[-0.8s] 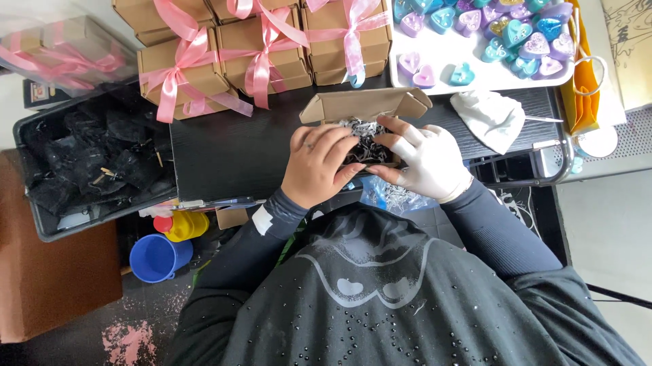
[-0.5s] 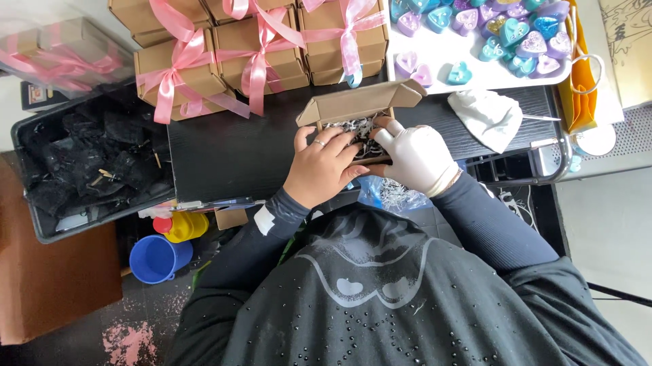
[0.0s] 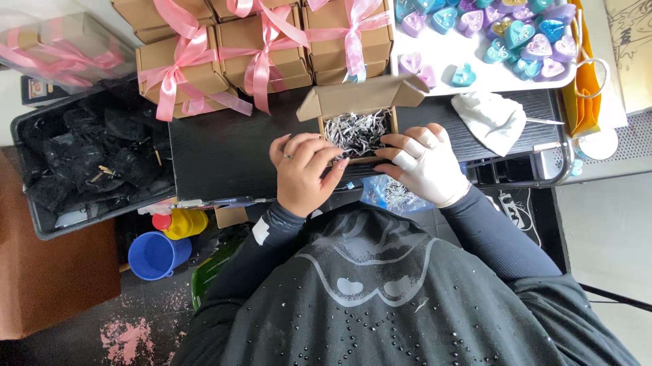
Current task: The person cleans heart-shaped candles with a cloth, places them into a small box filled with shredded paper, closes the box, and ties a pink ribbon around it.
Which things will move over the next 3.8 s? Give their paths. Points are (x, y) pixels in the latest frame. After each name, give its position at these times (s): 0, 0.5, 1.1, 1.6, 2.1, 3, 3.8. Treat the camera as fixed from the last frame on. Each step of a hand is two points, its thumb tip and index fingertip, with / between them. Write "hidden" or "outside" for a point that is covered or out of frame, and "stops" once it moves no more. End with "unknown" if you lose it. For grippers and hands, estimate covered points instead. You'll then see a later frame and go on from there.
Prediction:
left hand: (346, 160)/(338, 154) (356, 174)/(336, 164) (335, 176)/(324, 164) (338, 173)/(327, 151) (338, 176)/(330, 163) (342, 175)/(327, 156) (338, 171)/(315, 117)
right hand: (380, 169)/(382, 154) (367, 179)/(371, 155) (344, 171)/(335, 160) (348, 173)/(352, 161) (345, 176)/(350, 166) (364, 182)/(381, 139) (394, 167)/(407, 145)

